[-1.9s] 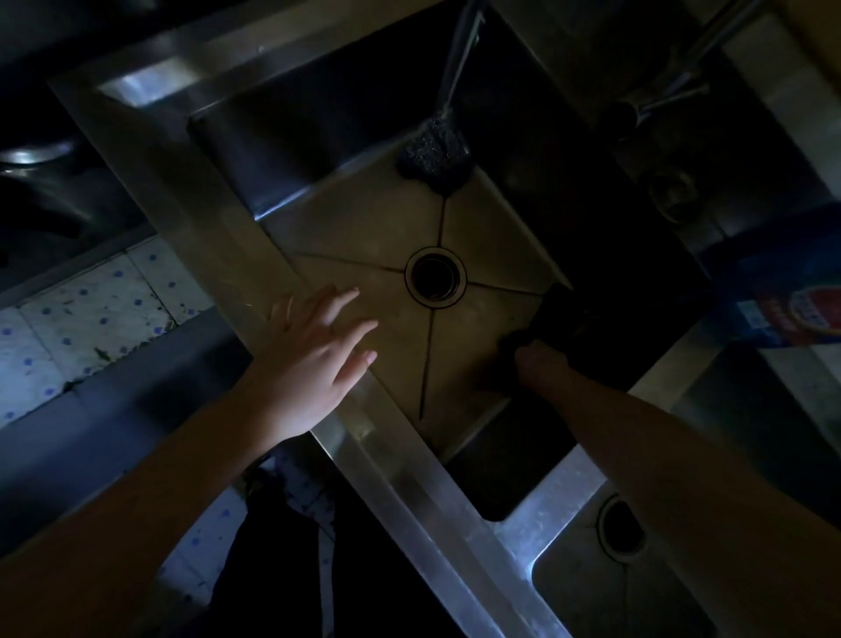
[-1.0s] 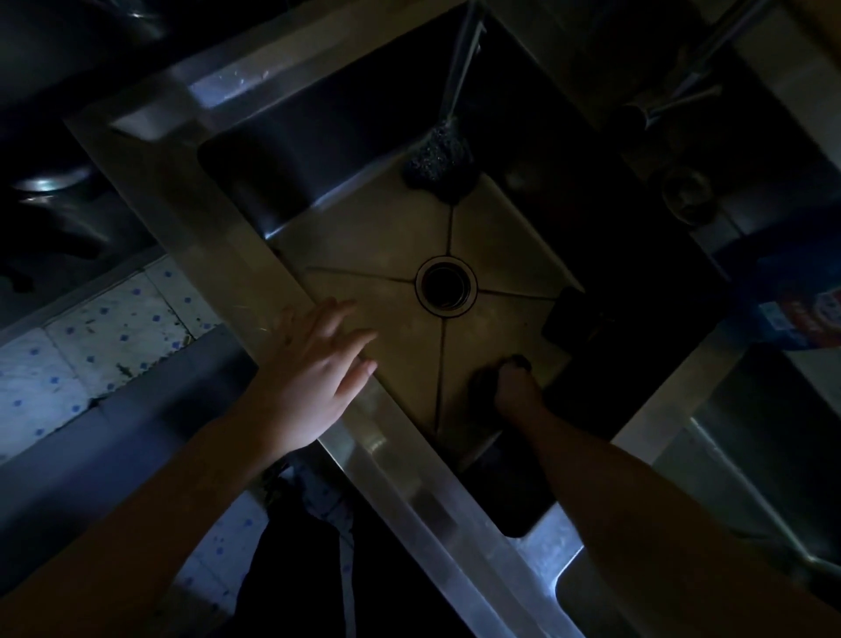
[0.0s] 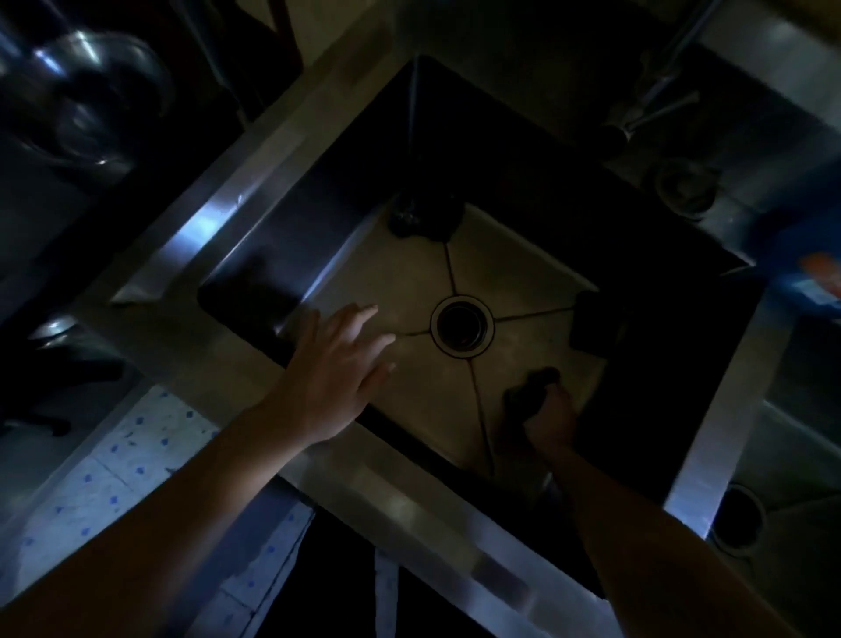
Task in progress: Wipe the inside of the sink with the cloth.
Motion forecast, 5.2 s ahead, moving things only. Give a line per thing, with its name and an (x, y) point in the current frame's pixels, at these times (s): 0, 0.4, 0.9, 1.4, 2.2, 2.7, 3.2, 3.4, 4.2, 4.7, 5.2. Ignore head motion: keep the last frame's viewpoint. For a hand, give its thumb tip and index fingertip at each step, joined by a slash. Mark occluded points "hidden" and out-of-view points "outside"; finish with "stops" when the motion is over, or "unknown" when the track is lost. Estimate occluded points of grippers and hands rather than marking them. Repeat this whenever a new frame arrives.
dark grey cloth: (531, 393) (484, 337) (523, 274) (465, 286) (435, 307) (388, 252) (407, 337) (394, 331) (445, 368) (473, 415) (521, 353)
left hand: (393, 360)/(392, 335) (385, 298)/(385, 280) (423, 233)/(428, 215) (422, 183)/(431, 162) (368, 175)/(373, 152) (335, 184)/(338, 166) (323, 199)/(326, 181) (323, 200)/(328, 179) (324, 283)/(334, 248) (366, 356)/(374, 321) (378, 373)/(377, 340)
right hand: (528, 411)/(542, 387) (468, 356)/(490, 332) (521, 284)/(525, 268) (463, 305)/(451, 281) (435, 321)/(425, 301) (380, 264)/(367, 254) (412, 348)/(402, 340) (397, 345)/(387, 341) (458, 388)/(438, 369) (492, 431)/(470, 421) (530, 356)/(529, 340)

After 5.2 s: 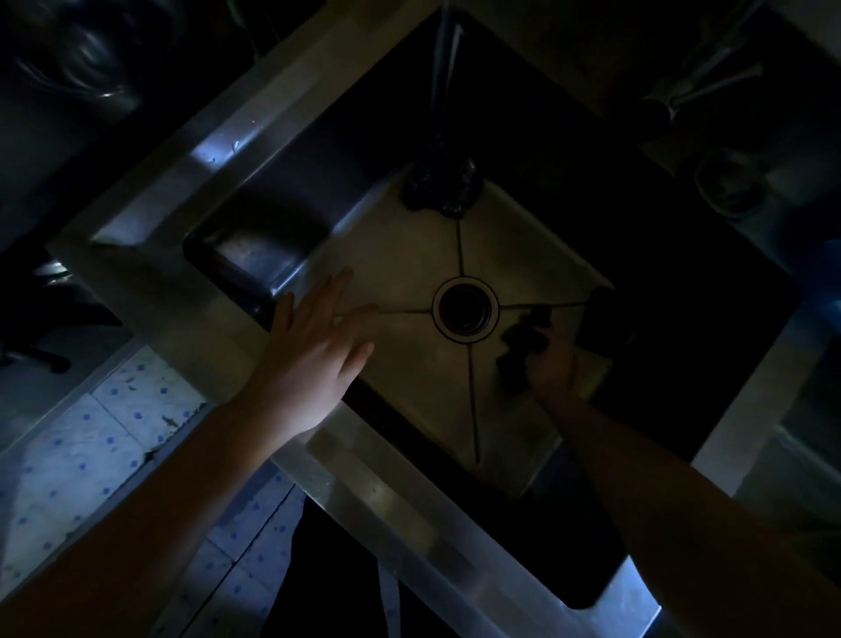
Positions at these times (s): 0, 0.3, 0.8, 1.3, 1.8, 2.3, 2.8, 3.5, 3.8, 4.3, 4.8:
dark grey cloth: (523, 345) (507, 313) (532, 272) (459, 265) (374, 280) (363, 304) (333, 303) (355, 346) (394, 384) (455, 389) (442, 407)
left hand: (364, 347)/(368, 312) (362, 341)/(365, 310) (368, 317)/(369, 289) (305, 269)/(308, 215) (270, 227)/(272, 186) (237, 200)/(249, 150) (234, 208)/(249, 149) (280, 344)/(293, 321) (319, 379)/(324, 363) (360, 415)/(359, 395) (357, 402)/(353, 388)
right hand: (532, 349)/(534, 332) (506, 327)/(503, 305) (527, 283)/(529, 270) (474, 281)/(461, 263) (377, 298)/(369, 283) (372, 315)/(357, 299) (335, 325)/(315, 310) (348, 365)/(344, 339) (399, 391)/(385, 375) (462, 413)/(448, 381) (447, 410)/(437, 391)

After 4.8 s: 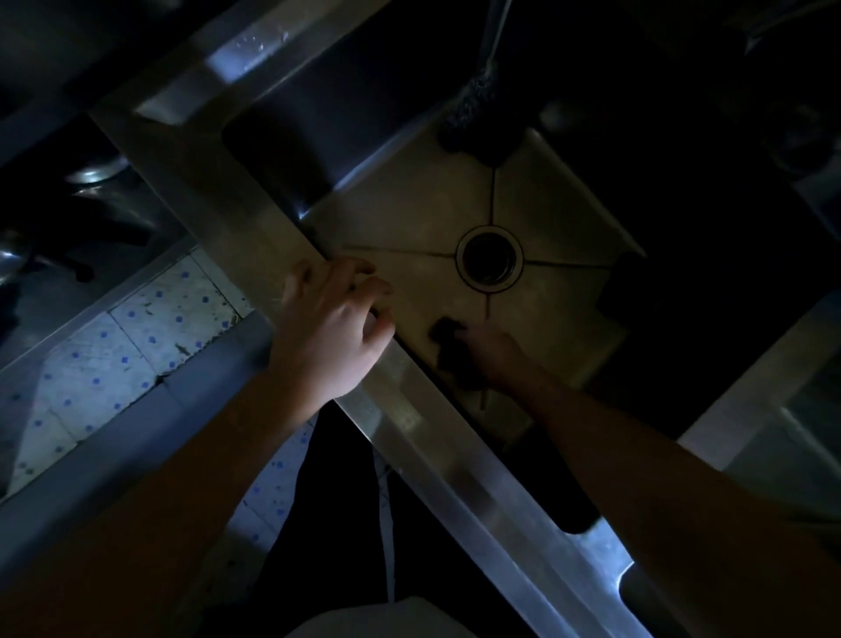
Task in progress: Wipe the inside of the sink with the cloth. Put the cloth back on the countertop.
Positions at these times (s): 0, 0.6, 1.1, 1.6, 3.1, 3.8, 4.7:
dark grey cloth: (455, 350) (530, 342) (483, 319) (513, 304) (529, 313) (466, 39) outside
left hand: (379, 311)/(376, 299) (377, 313)/(372, 301) (375, 309)/(372, 302) (371, 306)/(372, 301) (326, 211)/(341, 189) outside unknown
right hand: (459, 352)/(451, 335) (534, 340)/(543, 336) (495, 338)/(490, 317) (513, 320)/(519, 299) (524, 331)/(509, 284) outside unknown

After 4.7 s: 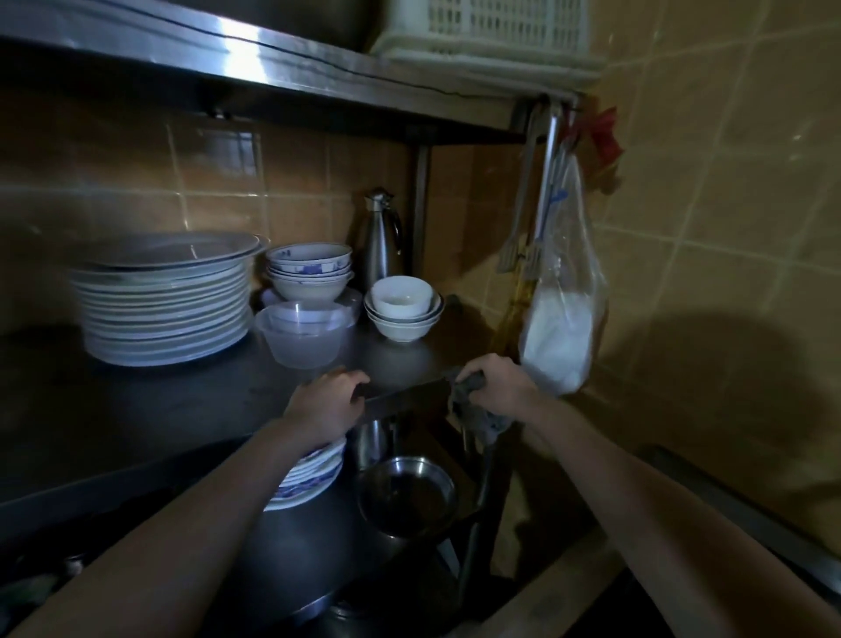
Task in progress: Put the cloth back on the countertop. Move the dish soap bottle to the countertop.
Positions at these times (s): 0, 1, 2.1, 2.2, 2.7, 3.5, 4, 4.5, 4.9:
dark grey cloth: (474, 409) (406, 364) (405, 352) (405, 352) (405, 352) hidden hidden hidden hidden
left hand: (364, 392)/(371, 374) (323, 386)/(333, 375) (530, 493)/(538, 472) (568, 504)/(576, 481) (797, 594)/(805, 569) outside outside outside outside
right hand: (470, 393)/(455, 383) (421, 363)/(406, 352) (707, 589)/(674, 544) (759, 614)/(719, 558) outside outside outside outside outside

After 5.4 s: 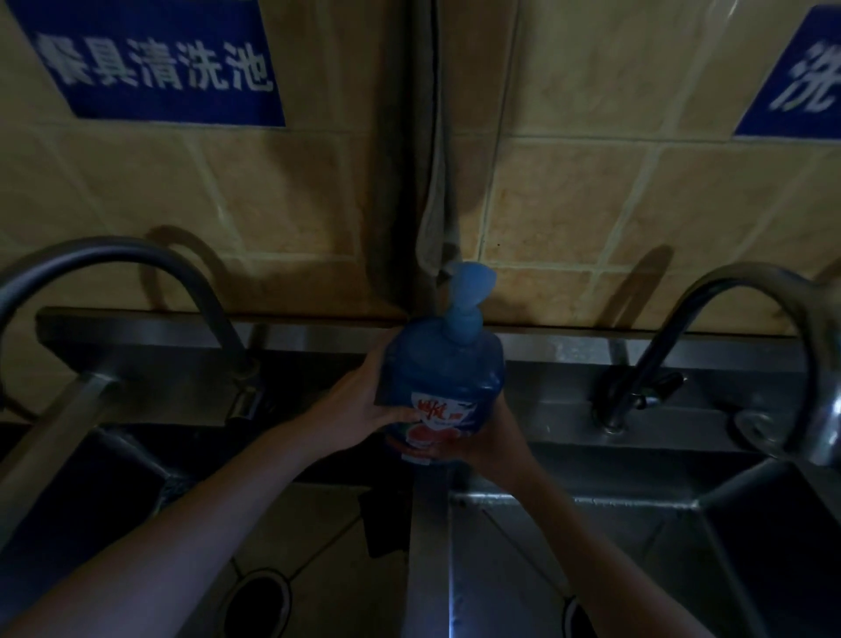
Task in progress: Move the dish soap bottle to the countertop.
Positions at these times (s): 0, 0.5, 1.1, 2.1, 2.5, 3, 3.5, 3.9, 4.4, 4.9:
blue dish soap pump bottle: (440, 392) (354, 413) outside hidden hidden hidden hidden hidden hidden hidden
left hand: (430, 410)/(412, 322) (327, 451)/(276, 311) outside unknown
right hand: (433, 450)/(459, 384) (341, 504)/(389, 376) outside/(22, 348) unknown

